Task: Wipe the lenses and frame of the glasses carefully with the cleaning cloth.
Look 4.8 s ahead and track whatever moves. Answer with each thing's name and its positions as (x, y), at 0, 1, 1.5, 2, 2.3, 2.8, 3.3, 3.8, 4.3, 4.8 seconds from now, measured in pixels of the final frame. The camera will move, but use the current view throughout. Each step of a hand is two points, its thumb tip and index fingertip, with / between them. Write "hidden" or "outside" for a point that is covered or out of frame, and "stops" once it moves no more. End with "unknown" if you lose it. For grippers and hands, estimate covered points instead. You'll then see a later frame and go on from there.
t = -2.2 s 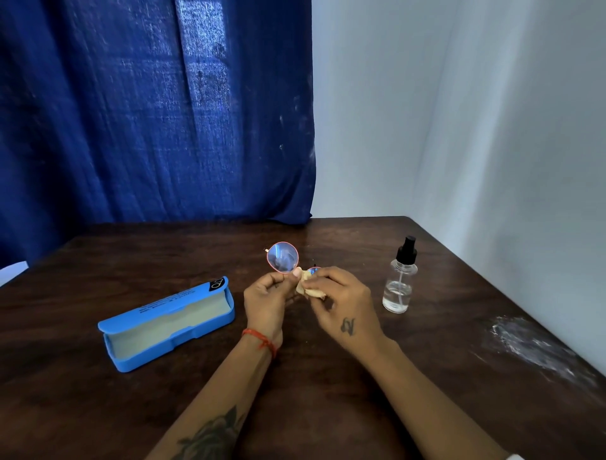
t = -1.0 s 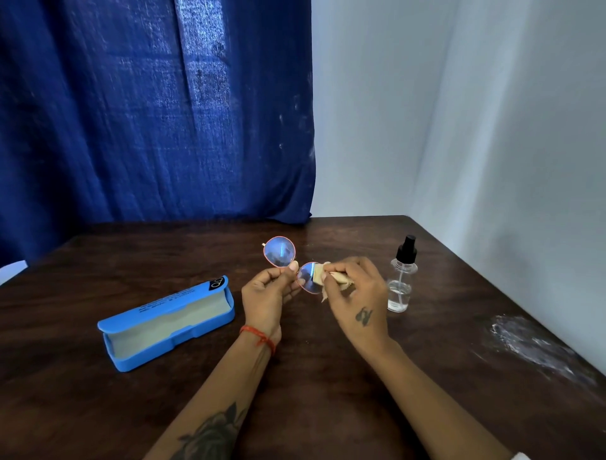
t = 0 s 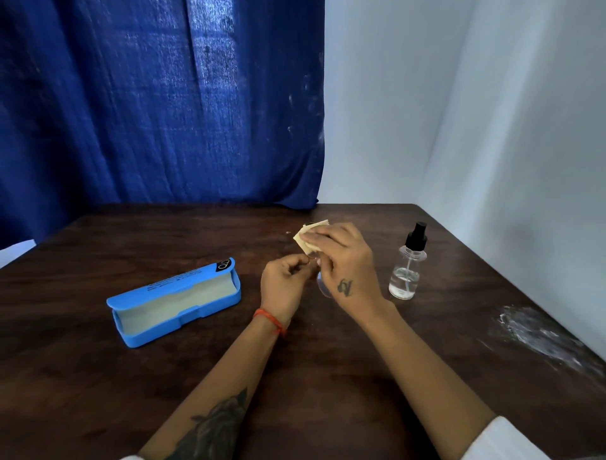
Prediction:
pink metal-rimmed glasses: (316, 260) (333, 268) (329, 267) (327, 266) stops
yellow cleaning cloth: (309, 236) (330, 239) (321, 251) (315, 252) (331, 238) (317, 251) (317, 237) (334, 239) (309, 240) (341, 236)
left hand: (317, 262)/(324, 266) (333, 268)/(334, 270) (329, 266)/(330, 265) (326, 265)/(329, 257) (329, 263)/(329, 265) (328, 265)/(327, 263) (324, 266)/(327, 266) (326, 264)/(328, 266) (322, 265)/(327, 262) (327, 266)/(326, 263)
right hand: (326, 248)/(308, 232) (352, 249)/(334, 236) (342, 257)/(325, 249) (334, 261)/(318, 252) (356, 249)/(336, 232) (341, 260)/(320, 254) (338, 247)/(318, 235) (345, 241)/(334, 224) (330, 253)/(312, 234) (362, 246)/(342, 235)

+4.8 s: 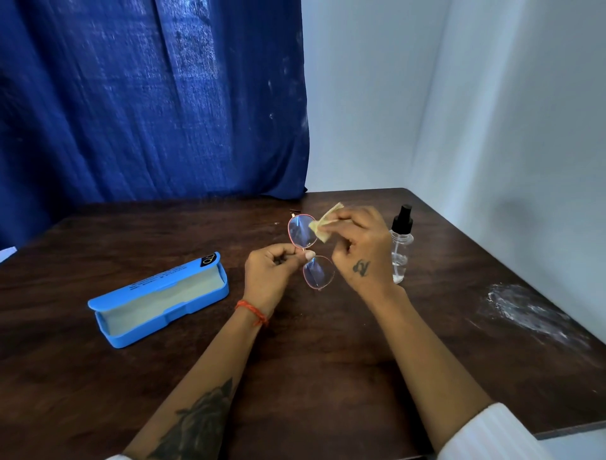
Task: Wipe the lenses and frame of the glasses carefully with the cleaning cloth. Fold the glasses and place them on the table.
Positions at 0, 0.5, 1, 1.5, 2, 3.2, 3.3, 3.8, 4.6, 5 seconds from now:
pink metal-rimmed glasses: (311, 252) (312, 255) (287, 240) (281, 240) (266, 245) (263, 247) (264, 249) (262, 248) (277, 251) (296, 248)
yellow cleaning cloth: (325, 224) (308, 223) (335, 228) (303, 269) (335, 257) (295, 202) (310, 200) (336, 231) (313, 324) (313, 324)
left hand: (313, 255)/(312, 252) (311, 254)/(312, 251) (285, 239)/(290, 238) (276, 239)/(284, 238) (263, 242)/(267, 239) (258, 248)/(262, 241) (259, 248)/(265, 243) (258, 246)/(261, 245) (274, 247)/(276, 246) (252, 232)/(268, 224)
right hand: (347, 233)/(326, 223) (330, 231)/(314, 213) (343, 227)/(337, 211) (317, 272)/(310, 263) (351, 257)/(347, 248) (311, 199)/(299, 187) (325, 198)/(313, 186) (342, 236)/(336, 221) (310, 257)/(312, 250) (331, 248)/(344, 236)

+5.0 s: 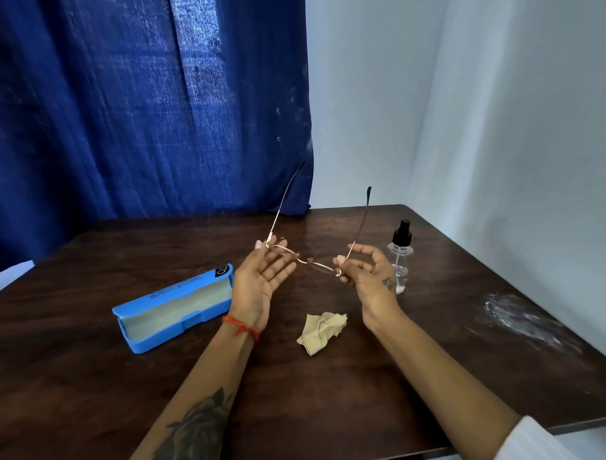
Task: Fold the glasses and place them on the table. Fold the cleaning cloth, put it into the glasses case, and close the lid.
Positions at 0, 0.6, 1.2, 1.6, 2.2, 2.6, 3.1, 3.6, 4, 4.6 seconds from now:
pink metal-rimmed glasses: (304, 260) (316, 281) (324, 280) (320, 279) (321, 294) stops
yellow cleaning cloth: (321, 331) (321, 331) (321, 331) (321, 331) (321, 331) (322, 331) (309, 324) (309, 320) (304, 352) (304, 339)
left hand: (264, 245)/(278, 237) (285, 262)/(291, 254) (293, 279)/(295, 272) (289, 294)/(296, 288) (288, 300)/(296, 297) (309, 315)/(302, 305) (302, 292)/(303, 291) (275, 336)/(274, 330) (242, 368)/(260, 363) (262, 337)/(258, 311)
right hand: (337, 259)/(348, 248) (347, 281)/(339, 271) (350, 288)/(338, 272) (348, 287)/(345, 283) (360, 315)/(354, 311) (320, 302)/(320, 307) (304, 299)/(308, 297) (339, 270)/(344, 269) (361, 353)/(356, 348) (344, 319)/(341, 300)

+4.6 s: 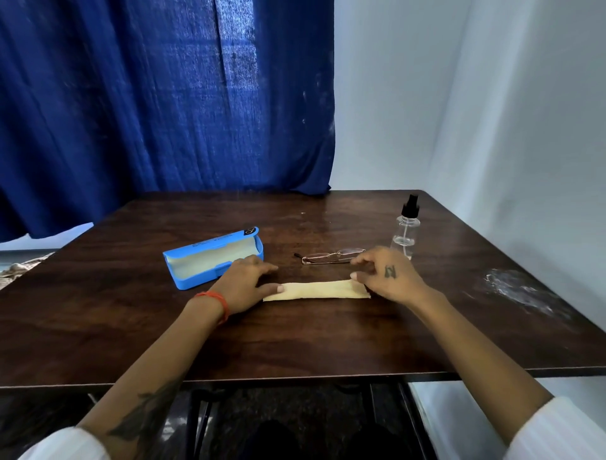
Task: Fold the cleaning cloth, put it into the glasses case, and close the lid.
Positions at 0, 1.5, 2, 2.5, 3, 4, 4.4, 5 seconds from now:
pink metal-rimmed glasses: (333, 257) (333, 257) (333, 257) (333, 257) (333, 257) (323, 254) (320, 252) (212, 257)
yellow cleaning cloth: (317, 290) (206, 256) (201, 256) (189, 258) (209, 248) (204, 254) stops
left hand: (281, 286)/(279, 266) (184, 263)/(171, 241) (170, 261)/(174, 246) (168, 259)/(174, 245) (181, 231)/(182, 240) (191, 233)/(189, 239) stops
right hand: (352, 276)/(351, 262) (247, 248)/(253, 244) (244, 242)/(253, 241) (204, 273)/(206, 258) (189, 290)/(197, 268) (338, 262)/(336, 253) (338, 254)/(337, 250) (242, 261)/(235, 260)

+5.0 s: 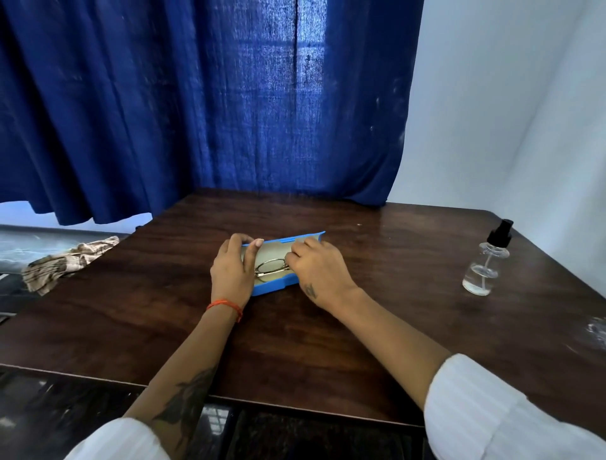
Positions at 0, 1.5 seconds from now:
blue glasses case: (279, 264) (296, 271)
left hand: (257, 239)/(252, 243) (279, 278)/(281, 250)
right hand: (305, 273)/(299, 272) (313, 278)/(309, 248)

